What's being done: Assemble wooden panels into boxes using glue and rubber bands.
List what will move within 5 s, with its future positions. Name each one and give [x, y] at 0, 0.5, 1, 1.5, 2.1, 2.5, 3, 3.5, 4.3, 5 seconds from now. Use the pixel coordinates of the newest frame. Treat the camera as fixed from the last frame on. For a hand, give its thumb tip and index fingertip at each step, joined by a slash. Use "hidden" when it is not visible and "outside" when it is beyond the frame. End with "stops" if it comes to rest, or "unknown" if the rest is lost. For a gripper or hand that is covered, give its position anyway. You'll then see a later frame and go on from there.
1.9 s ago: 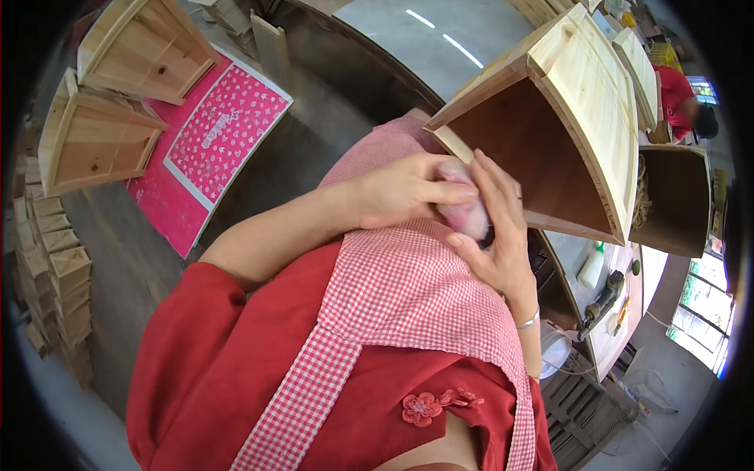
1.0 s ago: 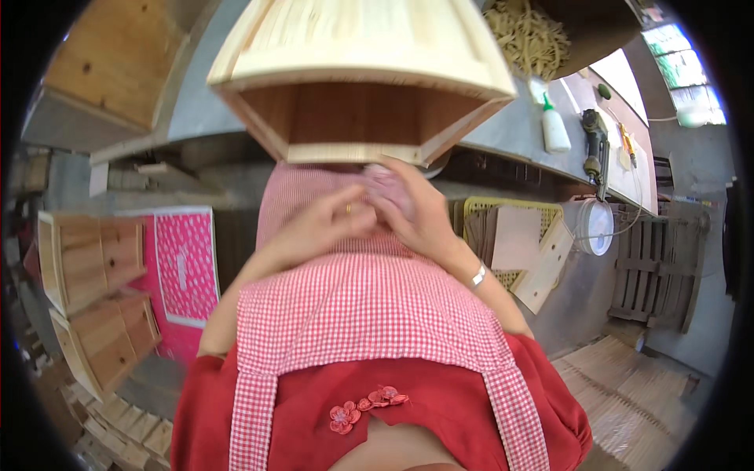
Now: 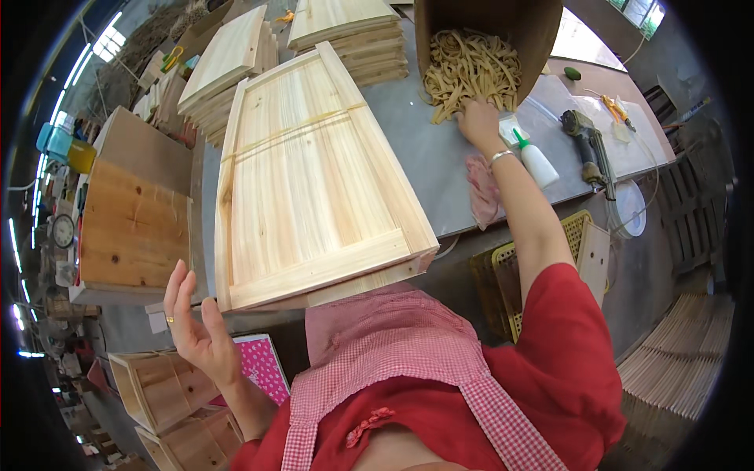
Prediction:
tapered wooden box: [312, 188] [312, 188] [312, 188] [312, 188] [312, 188] [312, 188] [328, 190] [324, 217] [295, 235] [296, 231]
pink cloth: [482, 191] [482, 191] [482, 191] [482, 191] [482, 191] [482, 191] [483, 196] [483, 200] [415, 311] [429, 290]
tan rubber band: hidden [407, 40] [371, 343] [370, 270] [345, 221] [344, 235] [360, 239] [315, 186] [248, 190] [288, 211]
left hand: [203, 300]/[189, 274] [287, 309]/[199, 251] [333, 405]/[340, 373] [258, 318]/[253, 313] [281, 327]/[289, 312] [210, 154]/[228, 161] [255, 116]/[248, 129] [233, 113]/[225, 127] [206, 121]/[200, 134] [217, 116]/[208, 129]
right hand: [458, 112]/[466, 106] [421, 110]/[423, 103] [377, 359]/[378, 346] [470, 236]/[483, 241] [454, 267]/[446, 263] [390, 75]/[400, 89] [377, 63]/[389, 68] [484, 191]/[486, 176] [421, 312]/[420, 303] [423, 288]/[433, 295]

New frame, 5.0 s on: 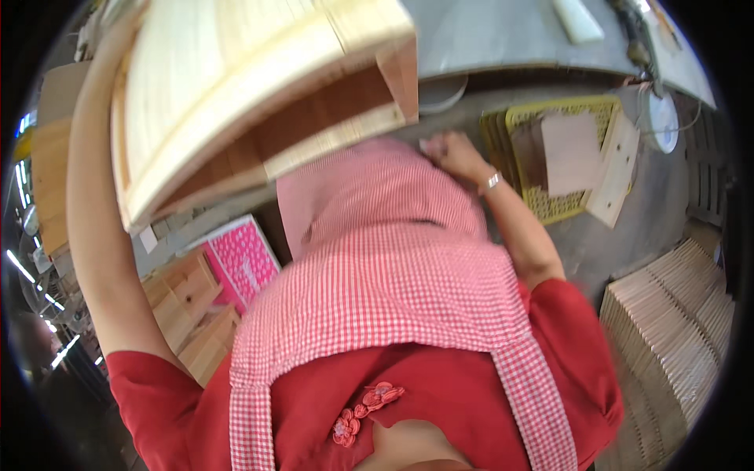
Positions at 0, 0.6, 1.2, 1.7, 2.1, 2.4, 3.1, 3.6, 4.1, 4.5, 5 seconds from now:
tapered wooden box: [259, 94] [277, 26] [222, 15] [142, 3] [136, 21] [141, 20] outside [170, 13] outside stops
pink cloth: [429, 147] [492, 9] stops
tan rubber band: [242, 73] [307, 104] [279, 174] [197, 120] [205, 107] [263, 85] [276, 66] [255, 108] [289, 99] stops
tan rubber band: hidden outside outside [163, 63] [187, 65] [226, 63] [227, 66] [31, 169] [96, 176] [216, 44] [218, 25]
left hand: [137, 10]/[136, 28] outside/[174, 23] unknown
right hand: [422, 145]/[434, 154] outside unknown

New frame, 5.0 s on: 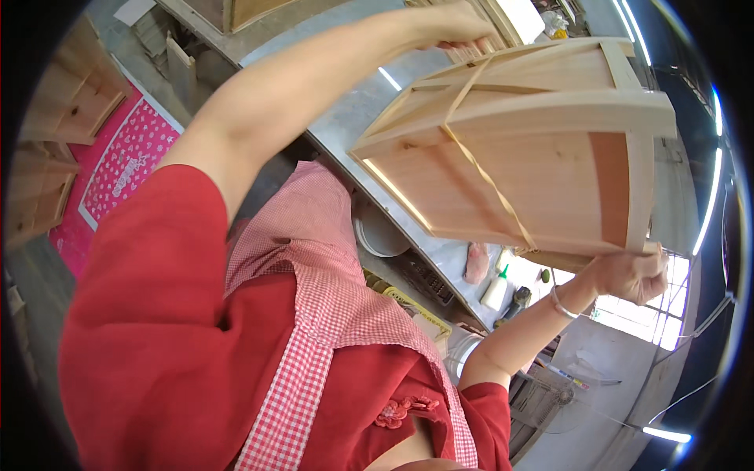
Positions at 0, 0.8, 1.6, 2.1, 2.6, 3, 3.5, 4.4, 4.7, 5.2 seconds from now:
tapered wooden box: [518, 153] [518, 153] [518, 153] [519, 127] [516, 114] [464, 94] [452, 89] [504, 107] [504, 112] [510, 107]
tan rubber band: [489, 180] [508, 193] [508, 193] hidden hidden hidden hidden hidden hidden hidden
tan rubber band: hidden hidden hidden hidden hidden hidden hidden [579, 214] [581, 217] [601, 208]
left hand: [502, 48]/[482, 54] [584, 39]/[587, 21] [632, 30]/[616, 29] [600, 34]/[582, 50] [601, 20]/[576, 29] outside/[556, 7] outside [597, 18]/[577, 34] [597, 19]/[575, 33] [613, 34]/[592, 25]
right hand: [663, 256]/[650, 255] [665, 232]/[651, 230] [656, 232]/[650, 222] [627, 146]/[615, 152] [635, 141]/[625, 143] [570, 166]/[567, 165] [506, 222]/[505, 223] [595, 224]/[589, 223] [587, 220]/[582, 219] [605, 204]/[598, 206]

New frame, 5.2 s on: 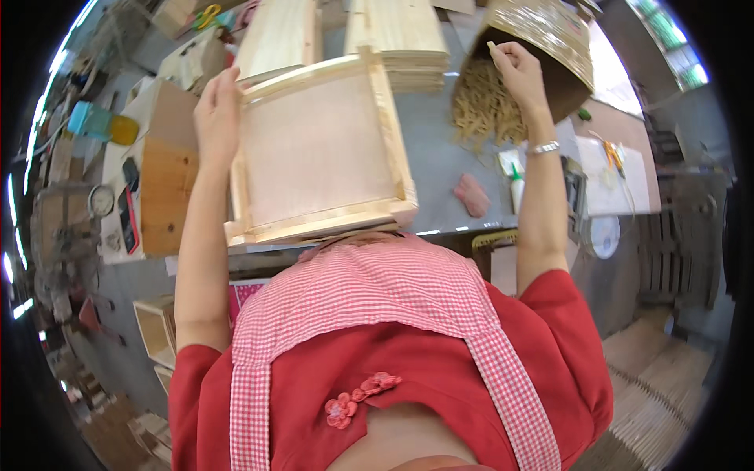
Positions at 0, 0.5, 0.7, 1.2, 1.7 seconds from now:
tan rubber band: [495, 57] [297, 152] [302, 105] [304, 147] [328, 214]
left hand: [234, 70]/[241, 67] [258, 192]/[263, 197] [228, 141]/[214, 153] [241, 237]/[228, 190] [252, 243]/[232, 248]
right hand: [491, 51]/[492, 58] [347, 163]/[354, 141] [384, 89]/[417, 82] [434, 165]/[450, 117] [432, 199]/[463, 190]

